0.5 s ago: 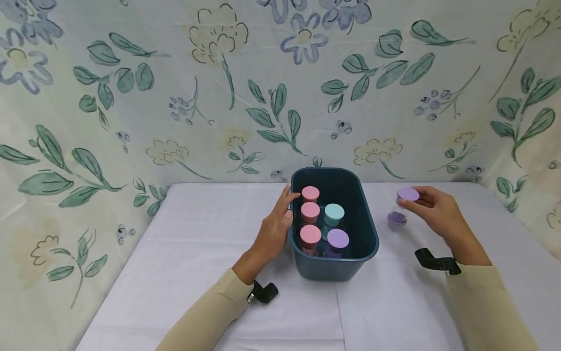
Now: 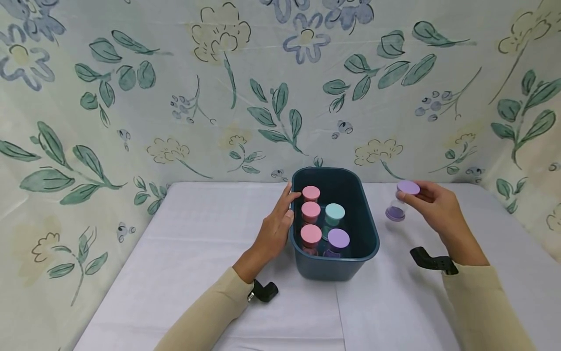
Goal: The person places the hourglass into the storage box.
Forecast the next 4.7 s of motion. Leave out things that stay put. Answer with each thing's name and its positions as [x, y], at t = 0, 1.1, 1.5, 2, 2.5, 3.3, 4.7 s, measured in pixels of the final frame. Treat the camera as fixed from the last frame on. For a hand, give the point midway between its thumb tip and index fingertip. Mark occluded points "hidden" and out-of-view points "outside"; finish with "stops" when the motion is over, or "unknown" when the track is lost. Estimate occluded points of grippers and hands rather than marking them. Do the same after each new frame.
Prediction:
purple hourglass: [401, 201] [398, 183] [393, 178] [387, 173] [373, 170] [355, 171] [340, 184]
right hand: [410, 187] [405, 169] [400, 163] [393, 158] [380, 154] [362, 157] [344, 175]

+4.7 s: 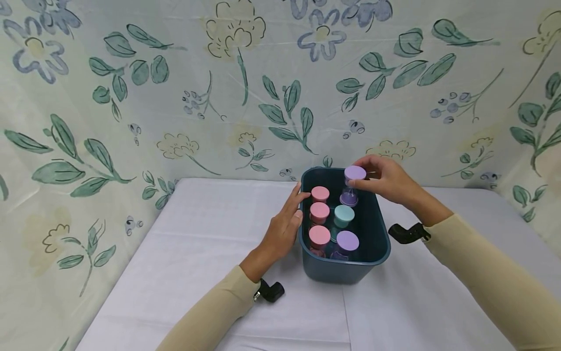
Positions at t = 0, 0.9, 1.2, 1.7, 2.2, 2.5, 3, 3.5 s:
purple hourglass: [352, 185] [346, 191] [345, 193] [342, 197] [343, 198] [343, 198] [343, 199] hidden
right hand: [356, 176] [352, 182] [350, 186] [347, 191] stops

